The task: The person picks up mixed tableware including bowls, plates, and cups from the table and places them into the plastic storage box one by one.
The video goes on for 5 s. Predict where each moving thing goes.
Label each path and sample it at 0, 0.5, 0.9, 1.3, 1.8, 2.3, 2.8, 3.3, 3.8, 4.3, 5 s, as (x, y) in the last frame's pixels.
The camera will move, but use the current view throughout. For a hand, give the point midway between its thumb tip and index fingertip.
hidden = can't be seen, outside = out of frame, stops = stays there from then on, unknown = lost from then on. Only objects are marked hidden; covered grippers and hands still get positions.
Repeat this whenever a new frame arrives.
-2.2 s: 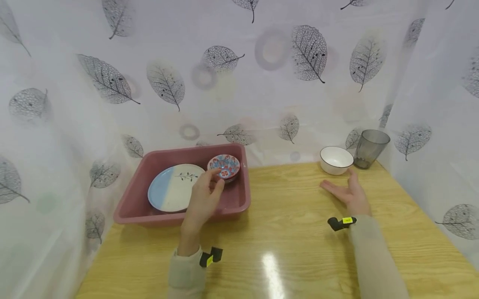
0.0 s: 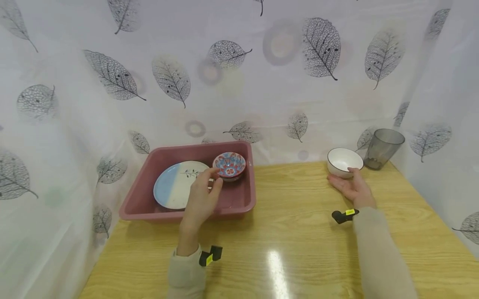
white bowl with dark rim: (345, 163) (341, 165) (337, 167) (333, 170) (327, 172) (318, 172) (318, 172) (315, 172) (311, 167) (311, 157) (284, 163)
left hand: (220, 174) (223, 176) (223, 175) (223, 175) (224, 175) (224, 176) (222, 175) (224, 176) (225, 176) (229, 177) (245, 174)
right hand: (343, 172) (343, 174) (339, 178) (334, 180) (327, 183) (320, 184) (319, 184) (321, 182) (320, 175) (320, 164) (296, 167)

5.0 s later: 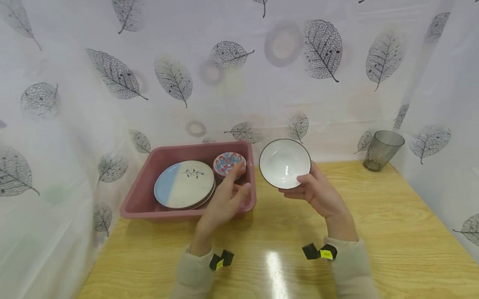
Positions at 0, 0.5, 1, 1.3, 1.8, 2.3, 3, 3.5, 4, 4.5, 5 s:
white bowl with dark rim: (285, 164) (267, 177) (263, 178) (258, 177) (252, 168) (243, 154) (234, 148) (232, 148) (230, 154) (231, 157) (232, 159)
left hand: (246, 173) (248, 174) (244, 174) (239, 172) (230, 163) (225, 152) (219, 147) (218, 146) (215, 151) (216, 157) (217, 160)
right hand: (297, 167) (280, 176) (277, 175) (274, 172) (269, 173) (262, 178) (254, 190) stops

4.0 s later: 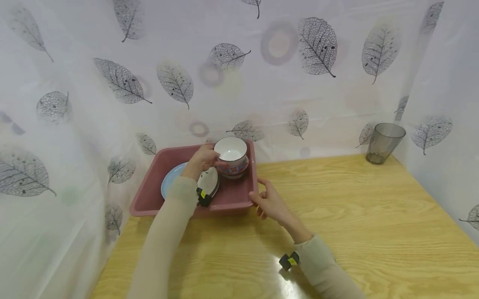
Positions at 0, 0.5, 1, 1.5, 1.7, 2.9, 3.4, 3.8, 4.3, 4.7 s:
left hand: (217, 150) (219, 156) (220, 159) (219, 159) (219, 159) (218, 160) (217, 158) (221, 140) (232, 139) (241, 158)
right hand: (252, 186) (253, 187) (253, 187) (254, 187) (254, 188) (254, 187) (254, 188) (254, 187) (255, 191) (264, 197)

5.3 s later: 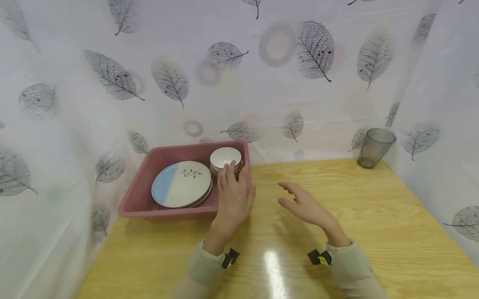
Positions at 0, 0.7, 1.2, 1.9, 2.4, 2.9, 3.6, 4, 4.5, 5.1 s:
gray translucent cup: (375, 148) (375, 148) (375, 148) (375, 148) (375, 148) (375, 148) (375, 148) (375, 148) (370, 149) (364, 152)
left hand: (250, 176) (240, 174) (232, 171) (232, 171) unknown
right hand: (279, 191) (306, 175) (373, 146) (383, 132) (377, 142) (376, 139) (385, 133) (386, 134) (382, 132) (375, 138)

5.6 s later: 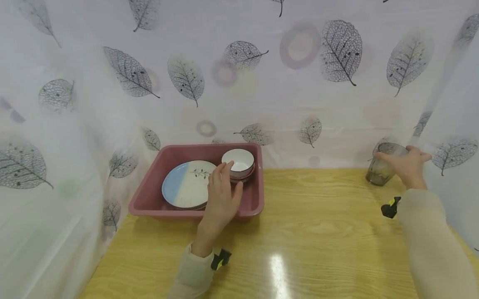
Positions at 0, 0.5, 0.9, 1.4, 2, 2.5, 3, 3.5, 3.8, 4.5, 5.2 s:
gray translucent cup: (385, 164) (379, 164) (369, 166) (355, 169) (330, 172) (318, 176) (313, 180) (310, 184) (308, 185) (311, 184) (314, 172)
right hand: (396, 149) (387, 151) (377, 152) (359, 155) (334, 160) (320, 165) (315, 170) (311, 174) (311, 175) (316, 173) (324, 165)

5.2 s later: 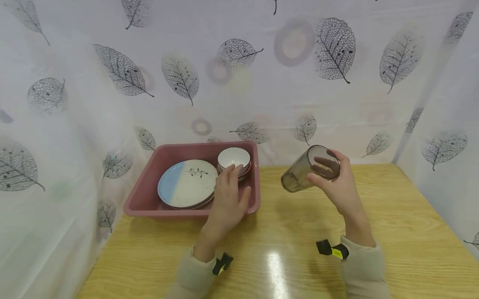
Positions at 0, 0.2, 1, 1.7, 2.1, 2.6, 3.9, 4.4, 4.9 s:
gray translucent cup: (310, 169) (306, 171) (286, 186) (284, 188) (282, 189) (274, 191) (234, 169) stops
left hand: (245, 177) (254, 182) (273, 196) (272, 196) (271, 196) (266, 194) (233, 173) stops
right hand: (320, 162) (317, 164) (289, 184) (285, 187) (280, 189) (273, 192) (261, 189) (252, 192) (254, 194)

